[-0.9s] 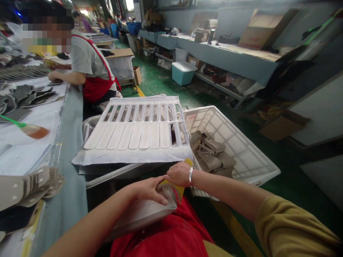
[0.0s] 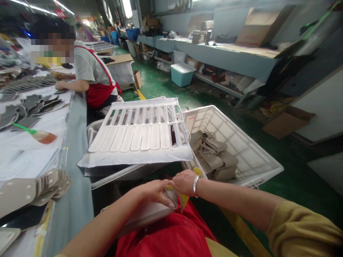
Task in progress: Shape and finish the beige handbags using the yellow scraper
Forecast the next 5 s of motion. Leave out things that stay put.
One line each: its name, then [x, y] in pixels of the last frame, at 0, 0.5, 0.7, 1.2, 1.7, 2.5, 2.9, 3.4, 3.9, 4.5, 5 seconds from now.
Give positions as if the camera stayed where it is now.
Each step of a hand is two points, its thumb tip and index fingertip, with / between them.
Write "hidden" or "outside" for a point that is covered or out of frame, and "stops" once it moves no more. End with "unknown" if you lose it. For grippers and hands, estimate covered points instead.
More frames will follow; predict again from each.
yellow scraper: [184, 193] [200, 199] [194, 213] [185, 208] [180, 208] [190, 197] [173, 172] [175, 170] [166, 168] [156, 166] [173, 179]
beige handbag: [146, 214] [135, 210] [136, 210] [132, 213] stops
left hand: [172, 210]/[175, 188] [168, 212]/[167, 182] [168, 208]/[166, 181] [165, 204]/[166, 178] [161, 207]/[165, 181] [168, 217]/[163, 186] [164, 205]/[165, 187] [165, 212]/[161, 188] [165, 208]/[164, 187] [165, 208]/[163, 187] [166, 212]/[162, 188]
right hand: [169, 184]/[177, 186] [187, 193]/[190, 197] [187, 214]/[187, 207] [175, 208]/[177, 202] [171, 207]/[174, 204] [183, 194]/[182, 185] [165, 175]/[165, 172] [165, 165]/[168, 163] unknown

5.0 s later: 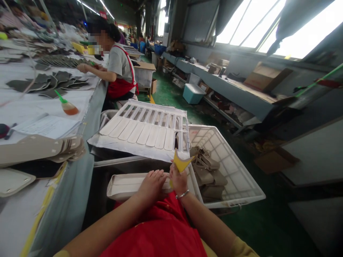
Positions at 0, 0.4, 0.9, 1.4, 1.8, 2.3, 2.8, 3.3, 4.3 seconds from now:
yellow scraper: [180, 166] [160, 164] [129, 169] [119, 168] [120, 170] [127, 170] [137, 171] [150, 187] [100, 214]
beige handbag: [137, 186] [138, 185] [138, 182] [139, 182] [142, 182] [145, 181] [145, 184] [134, 184] [140, 183]
left hand: [165, 193]/[166, 174] [147, 193]/[146, 174] [96, 170]/[114, 167] [102, 169]/[112, 172] [106, 174]/[116, 174] [111, 162]/[118, 163] [118, 158]/[123, 164] [116, 172]/[121, 171] [96, 175]/[114, 171]
right hand: [173, 161]/[171, 159] [157, 159]/[157, 163] [124, 164]/[129, 164] [101, 167]/[113, 166] [102, 172]/[113, 169] [110, 167]/[122, 168] [124, 163]/[134, 167] [143, 181]/[147, 187] [105, 202]/[106, 206]

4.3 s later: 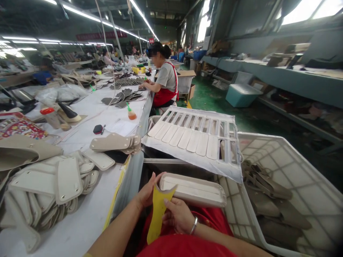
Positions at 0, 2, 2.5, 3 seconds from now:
yellow scraper: [159, 208] [166, 203] [276, 196] [249, 187]
left hand: [155, 172]/[167, 172] [178, 166]/[177, 165] [166, 179]/[170, 176] [168, 176]/[169, 176]
right hand: [163, 198]/[162, 203] [166, 193]/[161, 196] [266, 191]/[260, 187] [240, 183]/[238, 184]

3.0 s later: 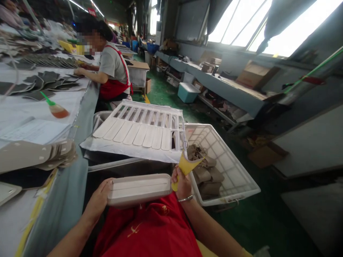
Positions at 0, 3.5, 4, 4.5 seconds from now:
beige handbag: [139, 190] [147, 170] stops
right hand: [178, 168]/[178, 169] [171, 180]/[172, 184] stops

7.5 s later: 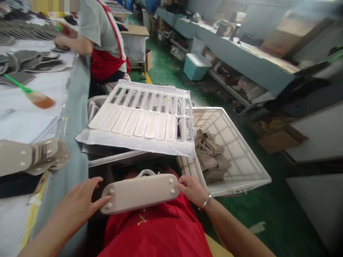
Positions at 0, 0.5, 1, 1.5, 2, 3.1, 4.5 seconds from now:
beige handbag: [145, 175] [150, 175] [153, 173] [153, 174] [146, 176] [136, 199] [139, 200]
left hand: [116, 193]/[110, 182] [175, 199]/[175, 176] [175, 196]/[177, 177] [177, 197]/[177, 176] [175, 216]/[172, 186] [96, 197]/[95, 203] [101, 198]/[108, 185]
right hand: [177, 184]/[181, 190] [179, 185]/[182, 191] [180, 186]/[184, 190] [180, 188]/[185, 191] [176, 186]/[178, 184] [106, 214]/[106, 183] [102, 216]/[103, 185]

